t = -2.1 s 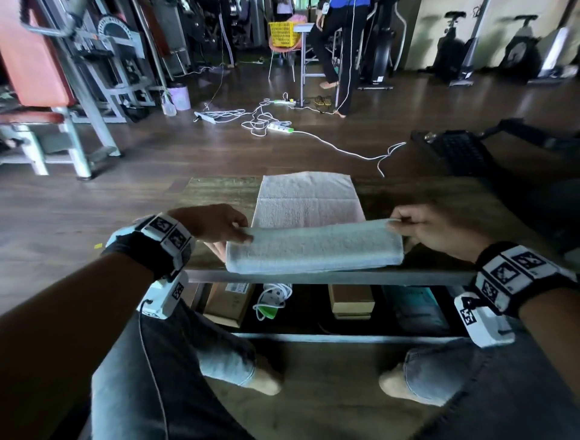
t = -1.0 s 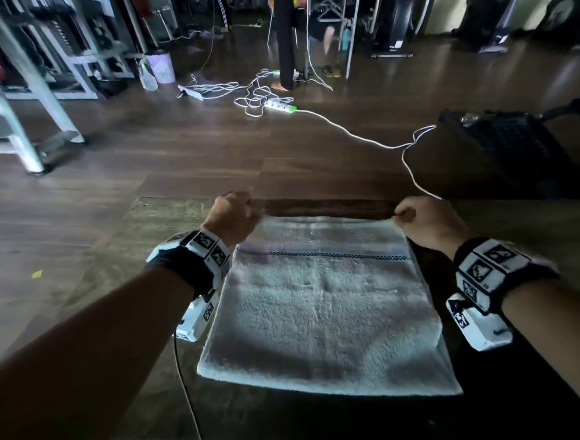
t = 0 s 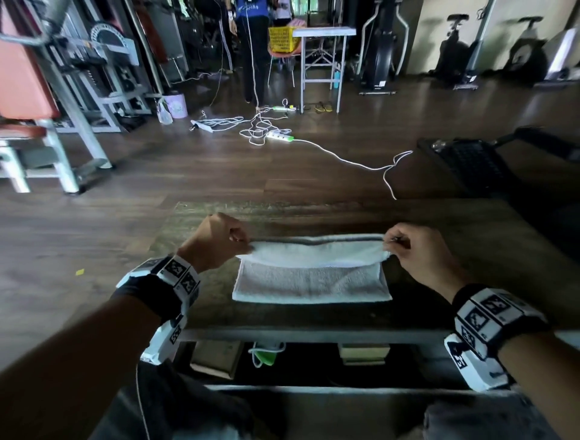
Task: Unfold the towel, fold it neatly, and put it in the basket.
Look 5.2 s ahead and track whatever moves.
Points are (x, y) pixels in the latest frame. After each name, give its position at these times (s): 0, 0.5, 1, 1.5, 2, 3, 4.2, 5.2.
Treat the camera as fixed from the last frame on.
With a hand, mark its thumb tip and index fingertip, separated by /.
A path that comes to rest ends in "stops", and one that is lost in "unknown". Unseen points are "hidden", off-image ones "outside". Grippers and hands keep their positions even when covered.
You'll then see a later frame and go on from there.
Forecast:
white towel with checkered stripe: (313, 269) (315, 279) (313, 278) (314, 266) (309, 166) (308, 273) (319, 208) (315, 279)
left hand: (252, 249)/(245, 245) (249, 265)/(245, 260) (243, 259)/(237, 260) (240, 228)/(234, 233) (222, 83)/(226, 94) (235, 254)/(238, 258) (248, 211)/(242, 207) (247, 289)/(231, 306)
right hand: (382, 246)/(382, 243) (394, 266)/(396, 266) (393, 260)/(399, 264) (397, 238)/(402, 241) (410, 99)/(400, 100) (376, 253)/(374, 254) (396, 212)/(397, 207) (388, 297)/(401, 307)

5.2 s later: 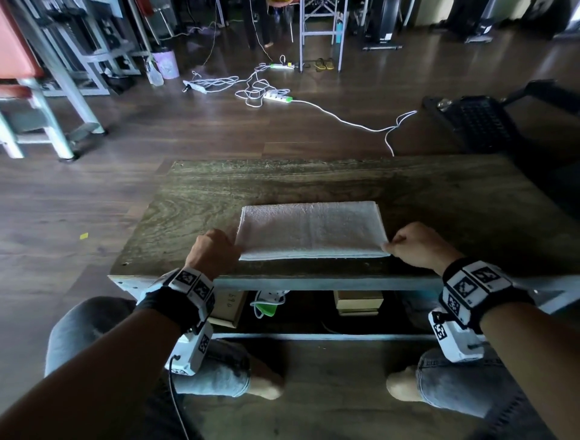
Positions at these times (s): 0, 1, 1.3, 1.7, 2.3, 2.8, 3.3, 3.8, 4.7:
left hand: (245, 241)/(231, 256) (305, 236)/(299, 215) (306, 238)/(296, 213) (302, 239)/(291, 213) (284, 242)/(261, 217) (291, 247)/(257, 230) (255, 251)/(259, 229) (255, 232)/(259, 238) (271, 234)/(269, 201)
right hand: (381, 246)/(393, 255) (309, 233)/(308, 216) (313, 233)/(313, 211) (336, 228)/(340, 208) (362, 227)/(368, 210) (331, 263)/(328, 249) (333, 275)/(330, 242) (320, 288)/(326, 239) (321, 247)/(312, 241)

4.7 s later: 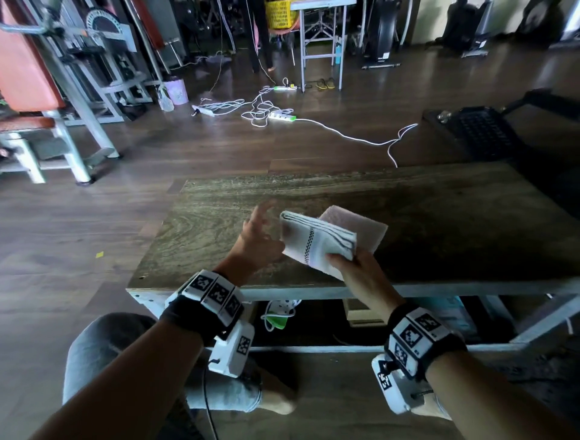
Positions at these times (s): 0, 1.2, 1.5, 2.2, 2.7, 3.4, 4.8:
white towel with checkered stripe: (328, 239) (339, 241) (321, 240) (297, 246) (299, 245) (303, 244) (302, 254)
left hand: (280, 244)/(278, 213) (321, 220)/(317, 211) (302, 216)/(301, 195) (322, 260)/(319, 237) (331, 258)/(329, 243) (300, 237)/(299, 218) (275, 247)/(268, 242)
right hand: (328, 254)/(319, 249) (363, 232)/(367, 239) (351, 236)/(355, 236) (335, 265)/(331, 239) (335, 269)/(331, 243) (302, 235)/(304, 219) (327, 263)/(335, 241)

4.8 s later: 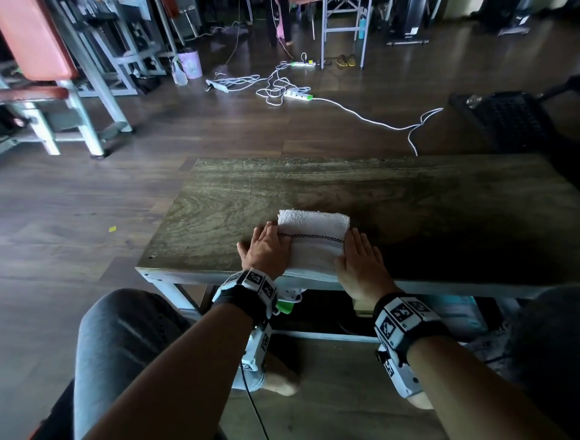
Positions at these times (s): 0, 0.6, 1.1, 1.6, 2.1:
white towel with checkered stripe: (313, 243) (292, 242) (116, 251) (29, 380) (105, 428)
left hand: (286, 234)/(278, 228) (280, 223)/(275, 224) (73, 238)/(60, 250) outside outside
right hand: (339, 255)/(348, 232) (320, 217)/(317, 230) (148, 210)/(161, 204) (60, 341)/(51, 337) (120, 400)/(116, 404)

